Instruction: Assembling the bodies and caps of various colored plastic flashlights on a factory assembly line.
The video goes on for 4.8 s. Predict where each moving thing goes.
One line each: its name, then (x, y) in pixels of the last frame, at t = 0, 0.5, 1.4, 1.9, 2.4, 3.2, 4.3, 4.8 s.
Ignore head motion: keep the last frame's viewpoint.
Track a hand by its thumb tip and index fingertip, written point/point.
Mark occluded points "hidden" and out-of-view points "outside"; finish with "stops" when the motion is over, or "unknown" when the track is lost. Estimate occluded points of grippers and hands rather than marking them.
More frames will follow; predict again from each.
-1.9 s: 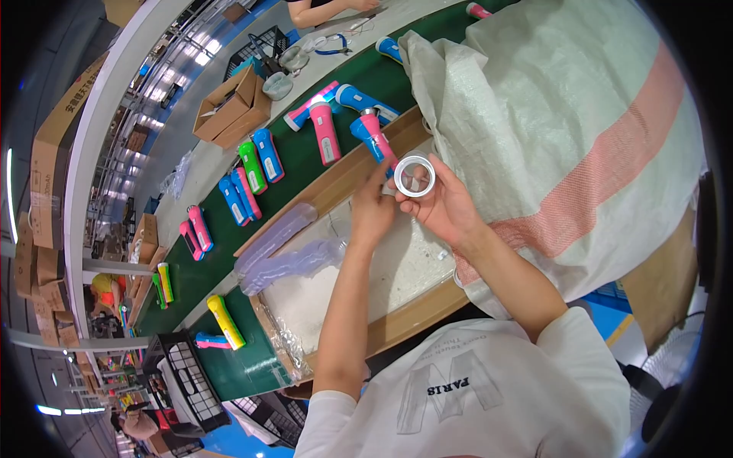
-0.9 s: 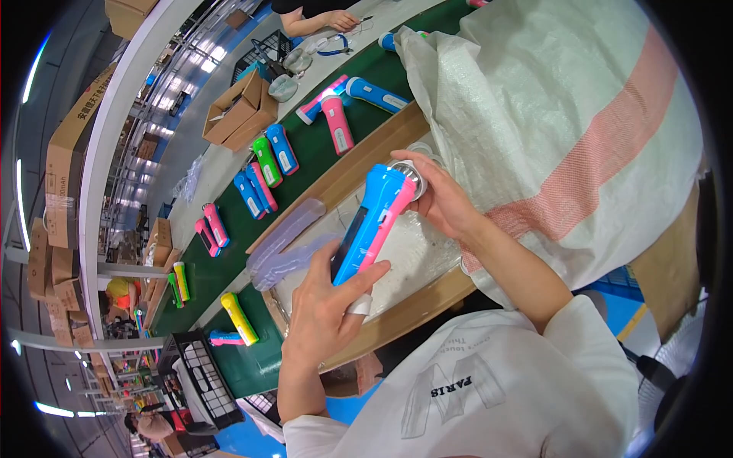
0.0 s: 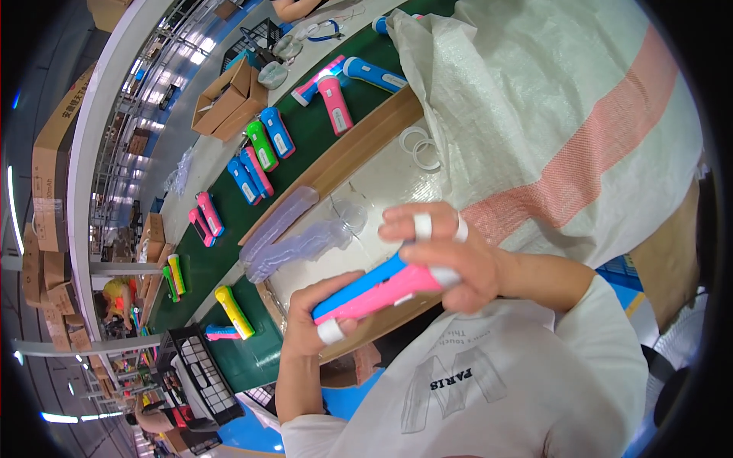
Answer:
pink and blue flashlight: (384, 289) (359, 313) (355, 258) (371, 281) (379, 289) (309, 137) (315, 113) (315, 113)
pink and blue flashlight: (277, 133) (277, 133) (277, 133) (277, 133) (277, 133) (277, 133) (277, 133) (291, 116)
white flashlight cap ring: (444, 273) (379, 293) (369, 218) (359, 239) (376, 255) (305, 103) (300, 94) (300, 94)
white flashlight cap ring: (427, 155) (427, 155) (427, 155) (427, 155) (427, 155) (409, 147) (353, 202) (359, 189)
left hand: (365, 310)/(355, 264) (370, 338)/(363, 303) (358, 285)/(347, 257) (403, 302)/(396, 281) (416, 311)/(395, 284) (319, 171)/(309, 158) (321, 194)/(326, 189) (310, 129)/(302, 117)
right hand: (433, 263)/(397, 219) (399, 325)/(377, 290) (366, 197)/(353, 209) (371, 225)/(364, 219) (396, 249)/(402, 240) (394, 178)/(401, 161) (350, 223)/(334, 183) (352, 206)/(340, 165)

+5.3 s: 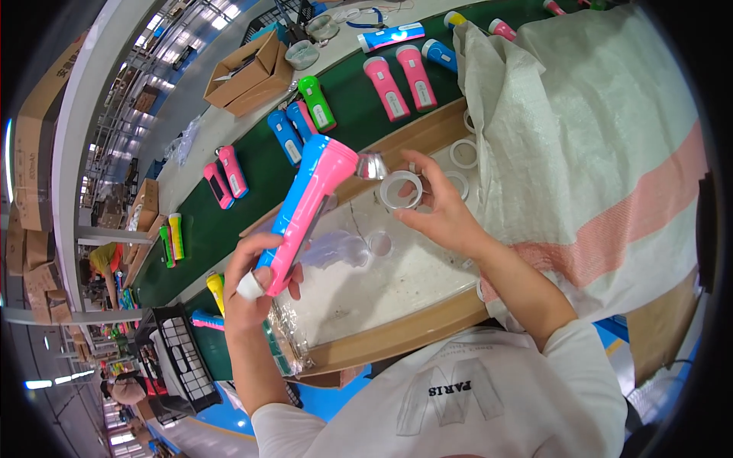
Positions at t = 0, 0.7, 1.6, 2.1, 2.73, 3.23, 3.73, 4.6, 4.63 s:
pink and blue flashlight: (305, 212) (336, 317) (385, 348) (380, 318) (386, 333) (382, 314) (381, 325) (365, 328) (362, 331)
white flashlight cap ring: (401, 191) (409, 260) (419, 260) (424, 261) (399, 273) (398, 266) (399, 270) (386, 259) (386, 260)
left hand: (267, 272)/(278, 233) (315, 342)/(314, 294) (378, 345)/(381, 318) (369, 331)/(376, 300) (410, 341)/(403, 304) (396, 321)/(382, 293) (399, 336)/(386, 306) (372, 332)/(383, 297) (359, 333)/(383, 303)
right hand: (400, 215)/(403, 156) (413, 286)/(392, 236) (420, 279)/(396, 265) (421, 257)/(402, 251) (415, 269)/(401, 246) (392, 257)/(395, 250) (389, 267)/(382, 255) (393, 242)/(376, 228) (394, 238)/(376, 226)

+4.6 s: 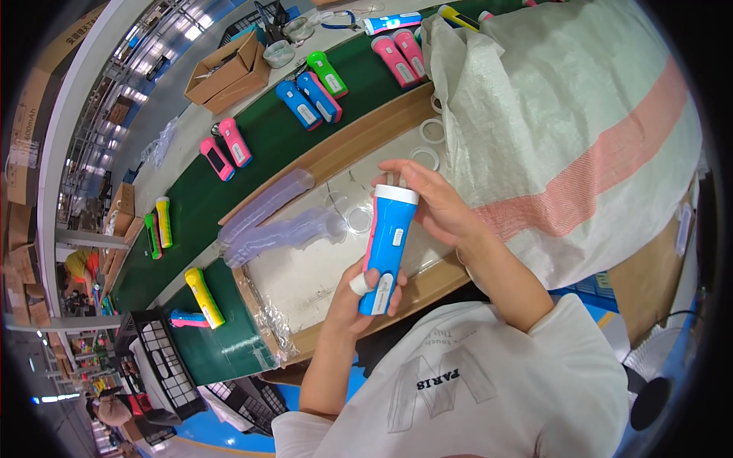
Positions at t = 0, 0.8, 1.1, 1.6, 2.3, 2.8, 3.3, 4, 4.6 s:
pink and blue flashlight: (386, 252) (389, 273) (404, 270) (274, 157) (293, 120) stops
green and pink flashlight: (326, 74) (326, 74) (326, 74) (326, 74) (326, 74) (348, 56) (332, 80) (323, 181) (342, 215)
pink and blue flashlight: (318, 97) (318, 97) (318, 97) (318, 97) (318, 97) (330, 68) (304, 95) (341, 90) (341, 90)
pink and blue flashlight: (299, 105) (299, 105) (299, 105) (299, 105) (299, 105) (299, 105) (296, 89) (308, 99) (308, 99)
white flashlight cap ring: (396, 194) (400, 225) (417, 223) (274, 120) (275, 97) stops
white flashlight cap ring: (424, 159) (424, 159) (424, 159) (425, 166) (394, 176) (392, 176) (389, 162) (382, 168) (390, 197)
left hand: (377, 268)/(391, 246) (411, 320)/(423, 293) (427, 297)/(405, 275) (305, 190)/(285, 171) (332, 186)/(330, 181) (362, 79)/(355, 65) (333, 117)/(334, 100) (292, 254)/(301, 227) (308, 275)/(315, 228)
right hand: (406, 165)/(384, 167) (397, 222)/(390, 208) (406, 235)/(412, 219) (415, 182)/(423, 168) (390, 186)/(383, 154) (391, 176)/(385, 128) (392, 162)/(395, 114) (387, 185)/(385, 123) (394, 219)/(378, 174)

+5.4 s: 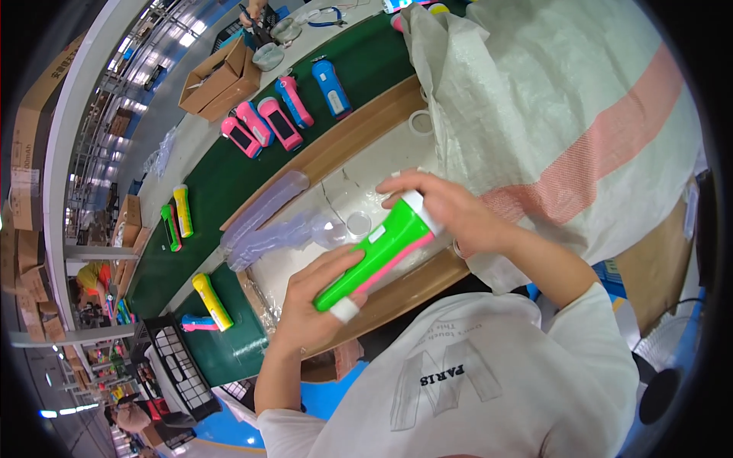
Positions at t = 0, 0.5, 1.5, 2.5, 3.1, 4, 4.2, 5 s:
green and pink flashlight: (379, 252) (403, 228) (404, 267) (418, 276) (392, 236) (410, 269) (399, 259) (231, 176)
white flashlight cap ring: (421, 211) (429, 191) (405, 206) (431, 222) (400, 198) (420, 227) (402, 208) (221, 157)
left hand: (364, 294)/(374, 258) (386, 272)/(398, 237) (414, 304)/(416, 268) (431, 333)/(448, 292) (414, 273)/(393, 241) (431, 299)/(413, 267) (418, 291)/(413, 261) (325, 207)/(331, 188)
right hand: (416, 187)/(393, 199) (411, 173)/(398, 198) (401, 200)/(401, 201) (440, 216)/(428, 216) (399, 184)/(393, 180) (412, 229)/(410, 211) (415, 188)/(397, 189) (404, 148)/(407, 137)

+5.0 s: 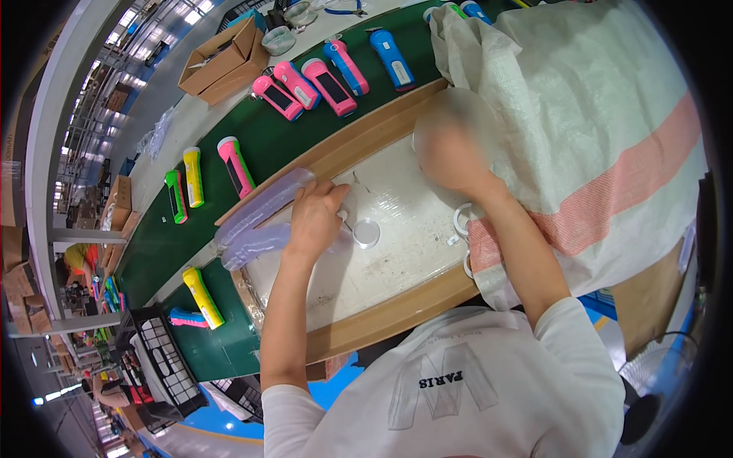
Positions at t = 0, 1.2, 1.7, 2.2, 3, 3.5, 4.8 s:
pink and blue flashlight: (392, 60) (393, 49) (360, 140) (353, 165) (385, 214) (395, 223) (405, 253)
white flashlight cap ring: hidden (431, 117) (422, 125) (416, 130) (431, 168) (430, 180) (417, 194)
left hand: (335, 209)/(344, 189) (405, 69)/(401, 59) (342, 208)/(337, 189) (316, 172)/(331, 173) (373, 251)/(357, 191) (371, 272)/(387, 233) (396, 282)/(409, 252)
right hand: (428, 155)/(432, 143) (457, 105)/(438, 111) (449, 107)/(420, 108) (448, 110)/(417, 99) (471, 182)/(427, 128) (429, 160)/(401, 178) (430, 193)/(400, 178)

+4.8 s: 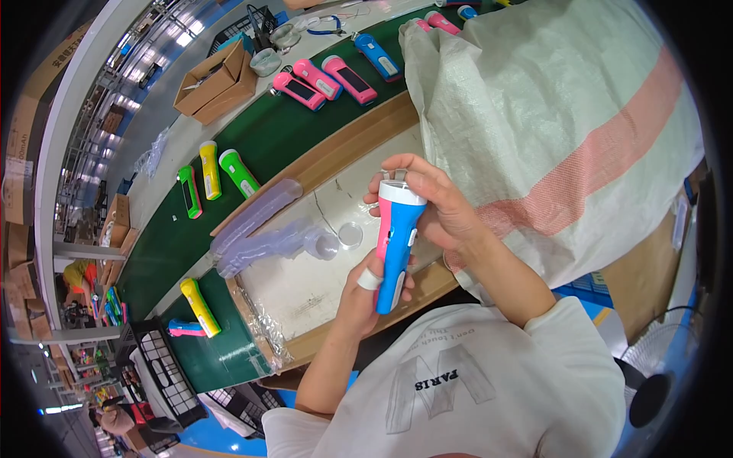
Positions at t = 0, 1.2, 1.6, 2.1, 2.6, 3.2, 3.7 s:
pink and blue flashlight: (395, 244) (308, 99) stops
pink and blue flashlight: (378, 57) (378, 57) (378, 57) (378, 57) (387, 45) (320, 111) (289, 212)
white flashlight cap ring: (403, 192) (287, 90) stops
white flashlight cap ring: hidden hidden (376, 136) (400, 134) (407, 115) (395, 125) (368, 163)
left hand: (388, 264)/(398, 241) (313, 210)/(307, 188) (323, 215)/(320, 198) (399, 138)/(394, 121) (401, 75)/(395, 69) (301, 162)/(292, 157) (236, 261)/(245, 250)
right hand: (408, 175)/(383, 168) (412, 119)/(424, 108) (388, 148)/(387, 138) (398, 154)/(396, 108) (406, 137)/(410, 94) (394, 148)/(397, 97) (374, 191)/(361, 129)

